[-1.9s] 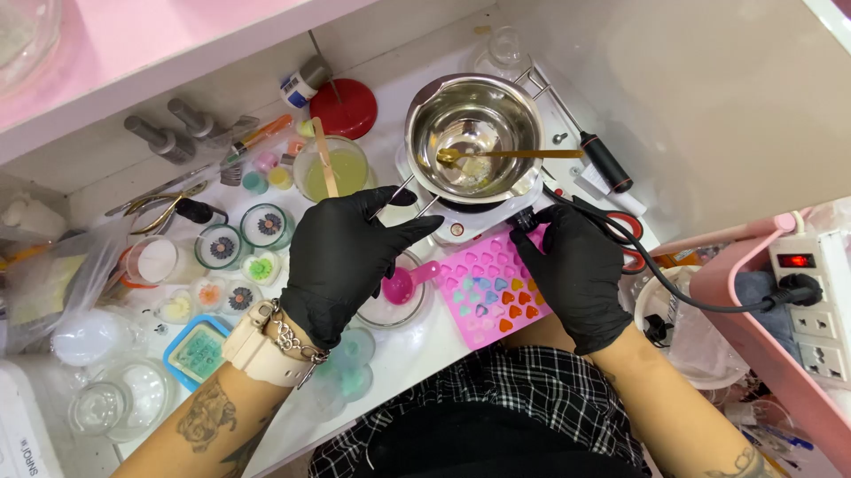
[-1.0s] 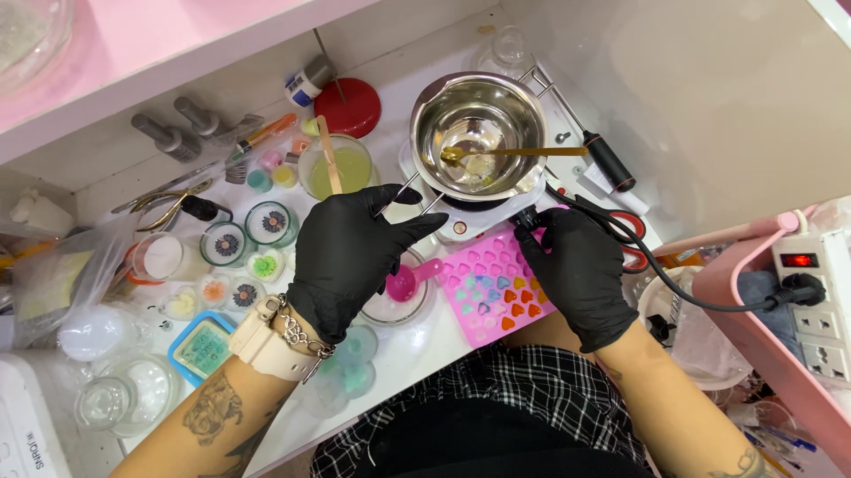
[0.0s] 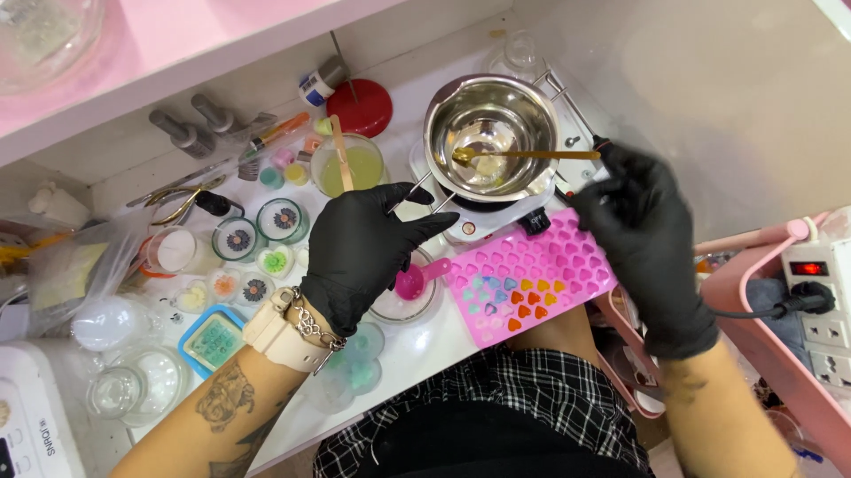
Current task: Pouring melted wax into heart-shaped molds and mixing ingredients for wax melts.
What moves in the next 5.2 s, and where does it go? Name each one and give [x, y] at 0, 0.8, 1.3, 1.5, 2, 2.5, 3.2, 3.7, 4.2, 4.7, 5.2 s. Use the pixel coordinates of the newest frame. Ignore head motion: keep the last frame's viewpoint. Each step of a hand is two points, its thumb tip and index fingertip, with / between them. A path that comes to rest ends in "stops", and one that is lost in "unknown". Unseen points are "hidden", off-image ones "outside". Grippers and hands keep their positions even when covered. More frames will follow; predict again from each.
stainless steel melting pot: [491, 139] [490, 139] [501, 139] [500, 136] [506, 140] [515, 148] [554, 177] [560, 243] [563, 251] [569, 257] [571, 259]
long gold spoon: [525, 154] [513, 148] [566, 163] [559, 172] [555, 189] [553, 197] [591, 252] [613, 260] [619, 279] [632, 300] [621, 287]
left hand: [452, 221]/[424, 204] [448, 220]/[430, 221] [452, 223]/[437, 220] [454, 223]/[441, 221] [453, 228]/[440, 217] [460, 234]/[446, 220] [484, 274]/[468, 256] [496, 333]/[477, 316] [494, 336]/[478, 317] [495, 338]/[484, 317] [494, 335]/[485, 317]
right hand: [585, 195]/[602, 156] [546, 147]/[528, 131] [610, 164]/[604, 148] [600, 182]/[583, 172] [602, 196]/[592, 179] [588, 218]/[579, 212] [625, 295]/[626, 268] [682, 263]/[660, 254] [652, 304]/[651, 291] [672, 321]/[675, 310] [662, 311]/[669, 294]

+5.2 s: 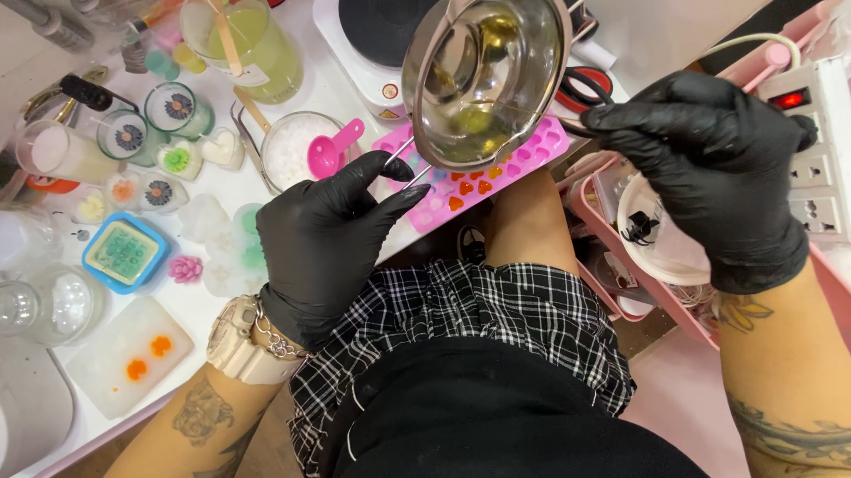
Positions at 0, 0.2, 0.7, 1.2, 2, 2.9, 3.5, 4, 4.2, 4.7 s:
stainless steel melting pot: [485, 80] [487, 82] [490, 85] [490, 87] [504, 90] [513, 93] stops
long gold spoon: [558, 121] [567, 112] [554, 125] [564, 123] [577, 110] [582, 124] stops
left hand: [412, 188]/[397, 166] [412, 188]/[399, 163] [416, 186]/[405, 164] [417, 184]/[408, 165] [421, 192]/[415, 165] [427, 194]/[419, 165] [424, 196]/[417, 165] [419, 196]/[422, 163] [420, 199]/[420, 165] [428, 204]/[420, 164]
right hand: [601, 134]/[606, 106] [624, 117]/[625, 96] [597, 149]/[594, 123] [612, 135]/[611, 110] [623, 130]/[623, 117] [625, 150]/[633, 130] [625, 155]/[636, 130] [620, 148]/[632, 128] [626, 149]/[629, 119] [635, 156]/[640, 132]

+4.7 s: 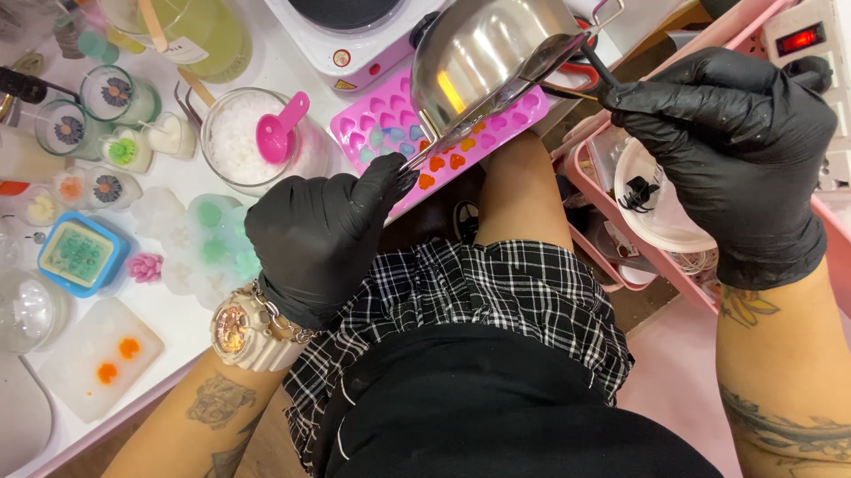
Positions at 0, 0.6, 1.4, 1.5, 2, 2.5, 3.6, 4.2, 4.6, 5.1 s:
stainless steel melting pot: [493, 64] [497, 61] [507, 64] [506, 64] [516, 73] stops
long gold spoon: [573, 92] [573, 89] [580, 91] [579, 90] [591, 94] [562, 120] [563, 128] [567, 134] [565, 140] [566, 141]
left hand: [406, 194]/[391, 152] [404, 199]/[393, 154] [397, 195]/[398, 154] [412, 203]/[397, 156] [409, 200]/[403, 156] [402, 200]/[404, 156] [403, 192]/[406, 153] [415, 205]/[408, 157] [413, 202]/[412, 158] [385, 198]/[409, 158]
right hand: [635, 127]/[640, 99] [628, 118]/[633, 88] [632, 119]/[634, 92] [640, 126]/[636, 96] [636, 123]/[643, 97] [612, 151]/[601, 131] [633, 163]/[609, 142] [645, 175]/[622, 144] [641, 184]/[618, 148] [645, 177]/[624, 153]

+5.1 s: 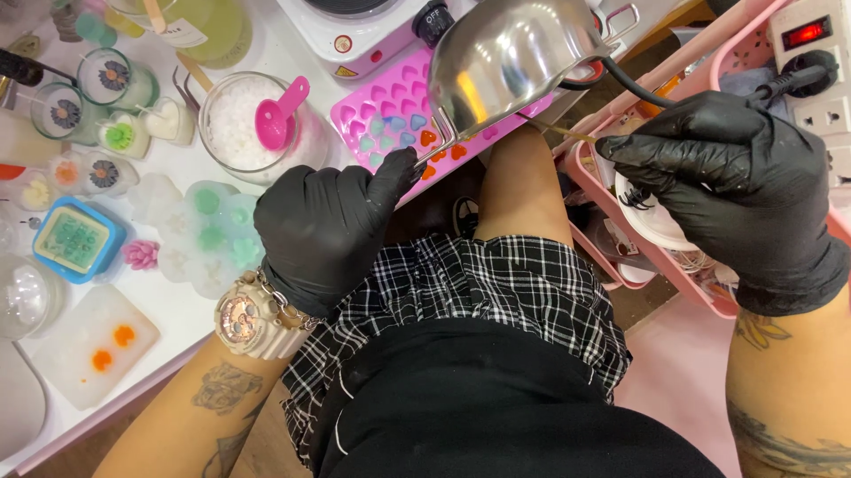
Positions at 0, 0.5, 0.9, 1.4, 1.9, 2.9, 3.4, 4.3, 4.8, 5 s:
stainless steel melting pot: [513, 61] [514, 53] [501, 41] [448, 11] outside outside outside stops
long gold spoon: [565, 131] [553, 136] [555, 133] [595, 100] [634, 40] [635, 23] [604, 117] [596, 109] [582, 87] [578, 86]
left hand: [381, 187]/[406, 147] [378, 179]/[399, 140] [395, 167]/[389, 138] [361, 133]/[338, 106] [287, 42]/[292, 60] [283, 15]/[221, 3] [266, 15]/outside [384, 237]/[381, 204] [359, 234]/[355, 210] [359, 235]/[353, 217]
right hand: [645, 169]/[623, 144] [620, 181]/[603, 149] [621, 177]/[610, 148] [681, 115]/[667, 106] [710, 97]/[715, 72] [774, 59]/[763, 36] [677, 120]/[662, 123] [651, 94]/[637, 88] [627, 61]/[620, 72] [622, 60]/[616, 67]

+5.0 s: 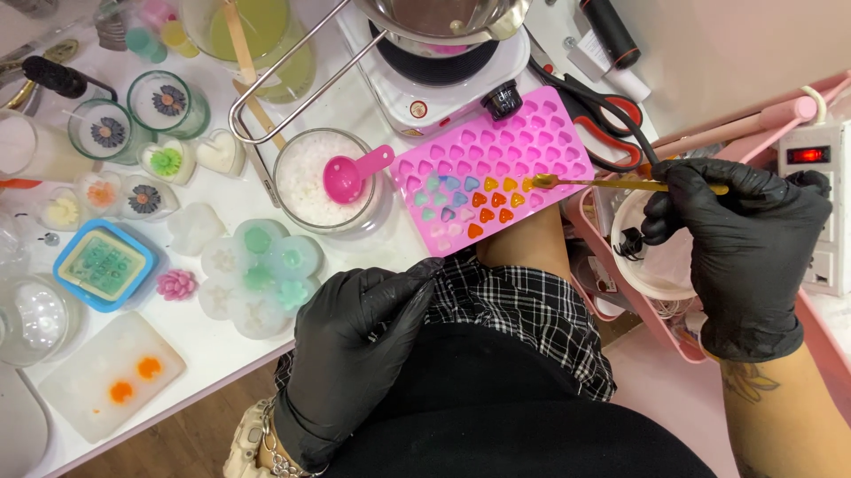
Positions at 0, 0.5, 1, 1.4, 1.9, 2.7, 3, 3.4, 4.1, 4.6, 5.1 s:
long gold spoon: [628, 183] [620, 182] [615, 184] [629, 182] [608, 201] [579, 215] [582, 218] [598, 204] [591, 211] [583, 220] [589, 211]
left hand: [420, 302]/[417, 285] [416, 304]/[415, 284] [418, 302]/[415, 285] [416, 304]/[421, 274] [418, 301]/[422, 271] [430, 305]/[438, 273] [426, 303]/[429, 271] stops
right hand: [674, 174]/[664, 175] [665, 171]/[657, 164] [663, 167]/[649, 168] [680, 169]/[670, 165] [662, 232]/[662, 209] [637, 251]/[626, 224] [641, 252]/[628, 225] [656, 233]/[641, 207] [652, 242]/[639, 217] [643, 251]/[633, 225] [648, 245]/[640, 217]

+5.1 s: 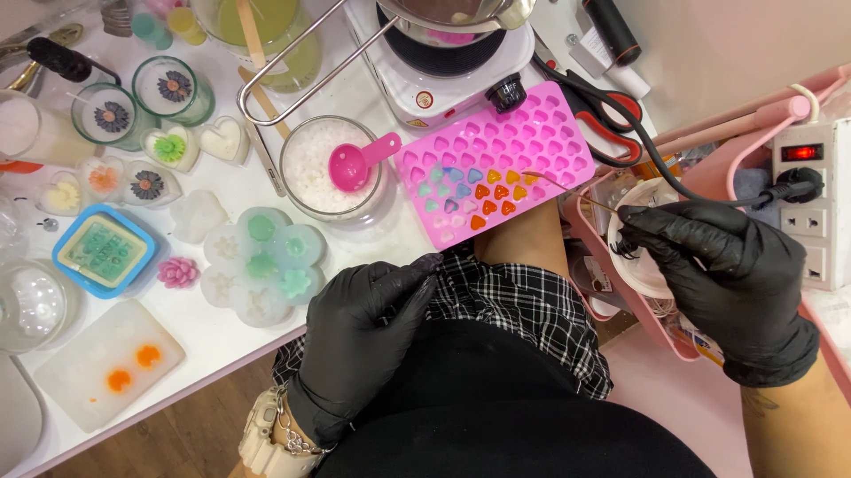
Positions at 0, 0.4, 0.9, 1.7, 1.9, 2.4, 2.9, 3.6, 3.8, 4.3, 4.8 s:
long gold spoon: [597, 202] [596, 204] [619, 197] outside outside outside outside outside stops
pink plastic measuring scoop: [359, 162] [359, 162] [359, 162] [359, 162] [359, 162] [359, 162] [359, 162] [348, 169] [311, 169] [342, 191] [358, 168]
right hand: [653, 238]/[646, 210] [639, 234]/[638, 203] [665, 221]/[664, 201] [741, 14]/outside [587, 11]/outside outside [583, 13]/outside [382, 154]/[390, 142] [370, 173]/[365, 155] [393, 164]/[384, 161] [430, 134]/[413, 135]

